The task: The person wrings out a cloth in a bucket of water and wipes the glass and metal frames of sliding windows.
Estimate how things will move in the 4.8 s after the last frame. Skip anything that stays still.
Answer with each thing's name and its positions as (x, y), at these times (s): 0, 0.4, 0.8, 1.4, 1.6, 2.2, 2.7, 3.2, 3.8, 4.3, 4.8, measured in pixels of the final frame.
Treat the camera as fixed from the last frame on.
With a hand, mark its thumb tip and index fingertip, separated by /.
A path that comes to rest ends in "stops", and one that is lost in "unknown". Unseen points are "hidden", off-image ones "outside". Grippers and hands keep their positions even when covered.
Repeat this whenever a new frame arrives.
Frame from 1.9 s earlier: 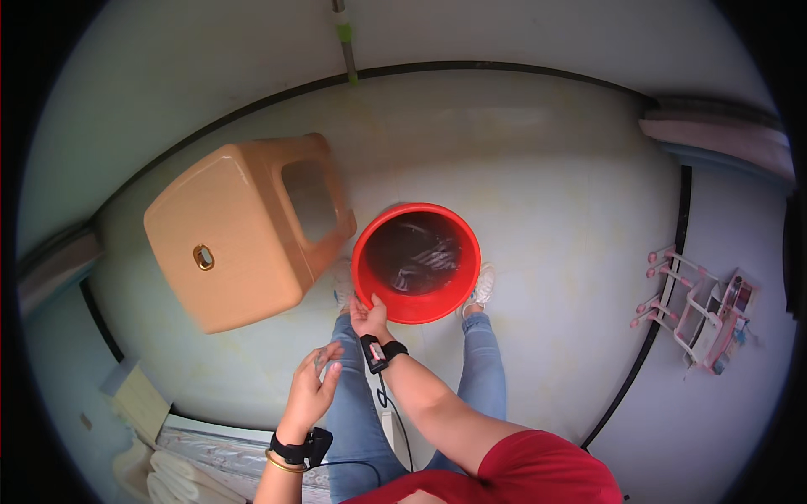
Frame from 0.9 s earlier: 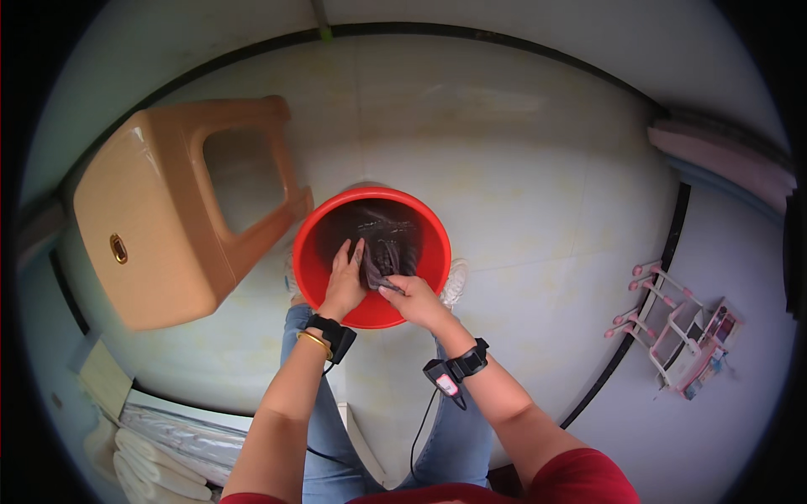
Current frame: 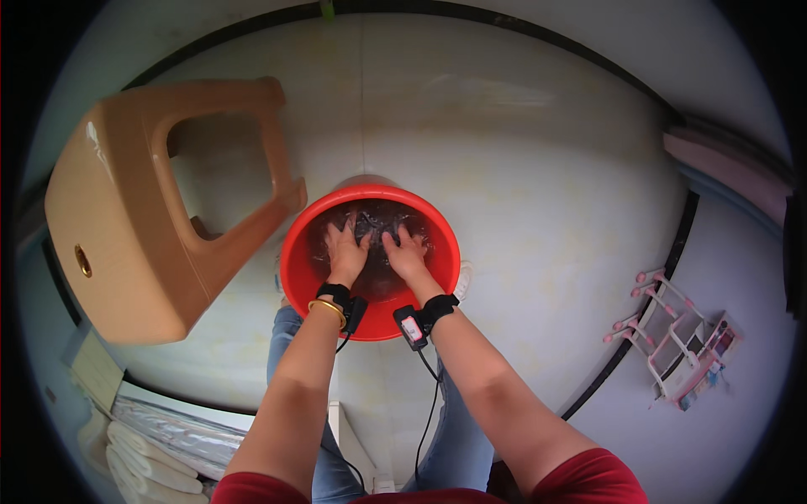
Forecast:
purple-gray striped cloth: (377, 233) (391, 232) (380, 234) (382, 247) (385, 244) (383, 238) (390, 241) (376, 241) (361, 273) (376, 363) (392, 280)
left hand: (356, 238)/(342, 215) (414, 244)/(404, 225) (409, 237)/(400, 242) (374, 227)/(363, 218) (376, 223)/(375, 211) (412, 239)/(408, 241) (362, 235)/(359, 218) (362, 248)/(356, 240) (369, 291)/(376, 273) (374, 290)/(350, 223) (367, 256)/(366, 237)
right hand: (376, 235)/(392, 223) (406, 218)/(385, 228) (406, 235)/(390, 239) (387, 236)/(410, 225) (398, 217)/(384, 224) (408, 233)/(389, 234) (404, 263)/(406, 257) (392, 241)/(389, 232) (394, 291)/(385, 268) (426, 416)/(449, 417) (421, 318)/(428, 338)

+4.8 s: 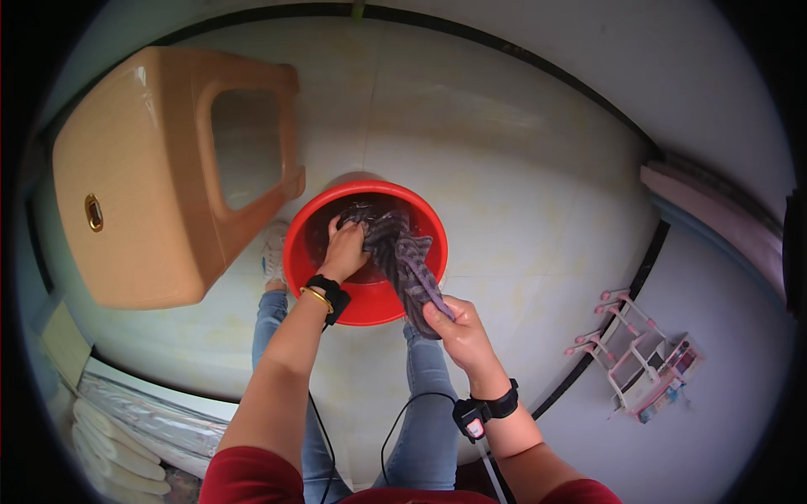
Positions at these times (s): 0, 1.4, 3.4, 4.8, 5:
purple-gray striped cloth: (406, 266) (412, 285) (372, 239) (381, 259) (382, 268)
left hand: (363, 248)/(364, 231) (375, 223)/(390, 224) (350, 247)/(349, 224) (379, 279)/(374, 266) (383, 311)/(395, 286)
right hand: (423, 303)/(427, 321) (434, 332)/(444, 290) (387, 250)/(387, 223) (408, 265)/(421, 237) (404, 257)/(376, 266)

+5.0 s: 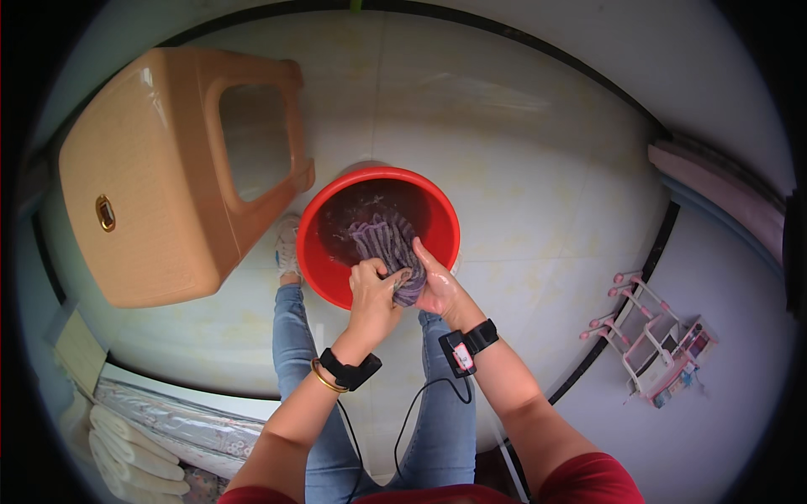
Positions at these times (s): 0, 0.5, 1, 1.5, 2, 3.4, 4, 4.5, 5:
purple-gray striped cloth: (392, 255) (398, 271) (399, 267) (386, 244) (402, 270) (393, 255) (398, 268) (441, 331) outside
left hand: (395, 297)/(406, 272) (358, 243)/(381, 220) (394, 233)/(389, 223) (387, 219)/(373, 211) (375, 242)/(367, 212) (388, 230)/(386, 231) (368, 259)/(358, 220) (440, 405)/(446, 370) outside
right hand: (414, 243)/(386, 253) (421, 277)/(392, 278) (405, 297)/(392, 272) (403, 276)/(406, 232) (423, 275)/(402, 274) (403, 280)/(411, 258) (445, 268)/(414, 272) (483, 288)/(447, 296) outside

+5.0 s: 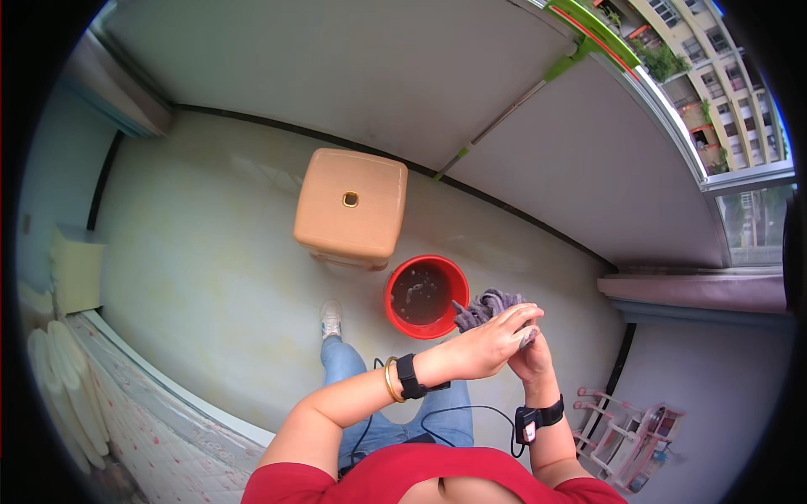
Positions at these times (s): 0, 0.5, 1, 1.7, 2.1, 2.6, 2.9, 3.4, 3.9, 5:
purple-gray striped cloth: (490, 312) (291, 201) (137, 258) (123, 275) (185, 130) (516, 215) (493, 313) (477, 336) (471, 317) (472, 242)
peach plastic stool: (351, 208) (351, 208) (351, 208) (351, 208) (351, 208) (355, 212) (358, 216) (351, 214) (296, 199) (286, 200)
left hand: (508, 343)/(534, 325) (285, 259)/(274, 201) (79, 259)/(82, 230) (61, 277)/(56, 253) (80, 144)/(72, 122) (304, 182)/(292, 174) (351, 218)/(347, 204) (348, 225)/(347, 210) (297, 210)/(300, 199) (221, 199)/(218, 197)
right hand: (537, 313)/(510, 312) (328, 196)/(324, 221) (81, 170)/(86, 152) (175, 197)/(168, 182) (361, 113)/(345, 97) (576, 243)/(549, 203) (584, 375)/(578, 339) (566, 420)/(566, 380) (570, 398)/(568, 355) (608, 330)/(594, 260)

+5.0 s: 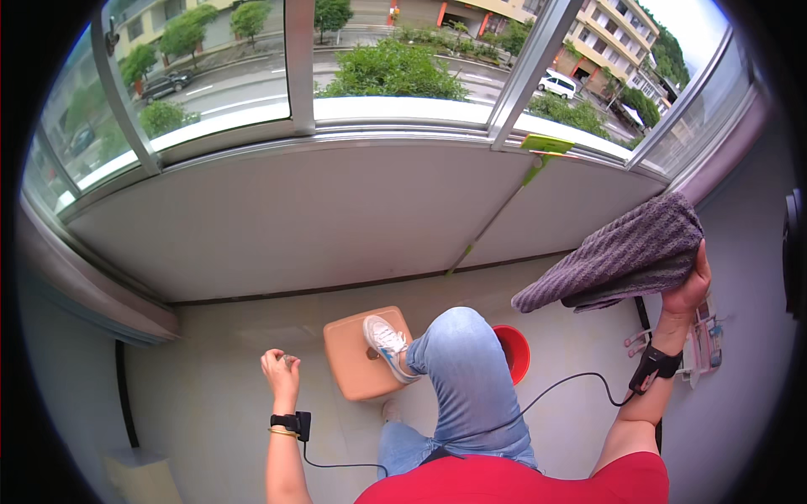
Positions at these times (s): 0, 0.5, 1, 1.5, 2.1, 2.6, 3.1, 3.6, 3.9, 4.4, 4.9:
purple-gray striped cloth: (623, 257) (469, 134) (395, 23) outside outside hidden hidden outside hidden outside outside
left hand: (299, 364)/(294, 363) (329, 241)/(310, 204) (376, 14)/(378, 27) (531, 2)/(513, 3) unknown
right hand: (702, 243)/(685, 224) (521, 114)/(488, 110) (425, 22)/(419, 24) outside/(418, 9) unknown

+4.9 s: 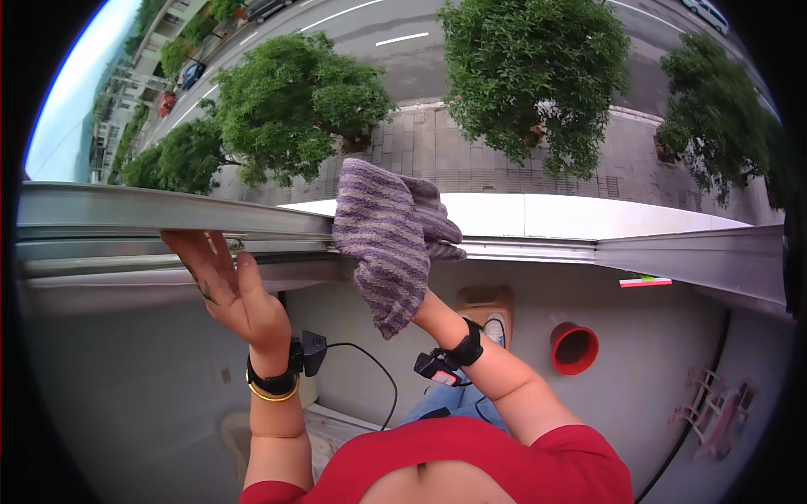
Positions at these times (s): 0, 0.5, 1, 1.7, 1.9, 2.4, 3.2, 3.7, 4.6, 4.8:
purple-gray striped cloth: (390, 239) (441, 255) (471, 250) (458, 250) (434, 258) (446, 237) (487, 281) (464, 249) (524, 252) (551, 242)
metal-framed sliding window pane: (183, 223) (249, 237) (270, 240) (252, 233) (214, 229) (179, 291) (242, 266) (227, 282) (153, 401) (175, 428)
left hand: (237, 257)/(169, 227) (227, 270)/(149, 245) (198, 257)/(194, 237) (224, 261)/(164, 236) (236, 266)/(168, 235) (293, 260)/(238, 205) (306, 247)/(261, 205) (321, 254)/(280, 208) (442, 251)/(465, 172) (480, 246)/(539, 176)
right hand: (368, 270)/(364, 245) (422, 250)/(424, 234) (490, 247)/(480, 238) (451, 238)/(455, 240) (415, 266)/(416, 247) (414, 224)/(413, 204) (510, 263)/(488, 254) (473, 222)/(451, 220) (498, 235)/(498, 231) (523, 220)/(532, 206)

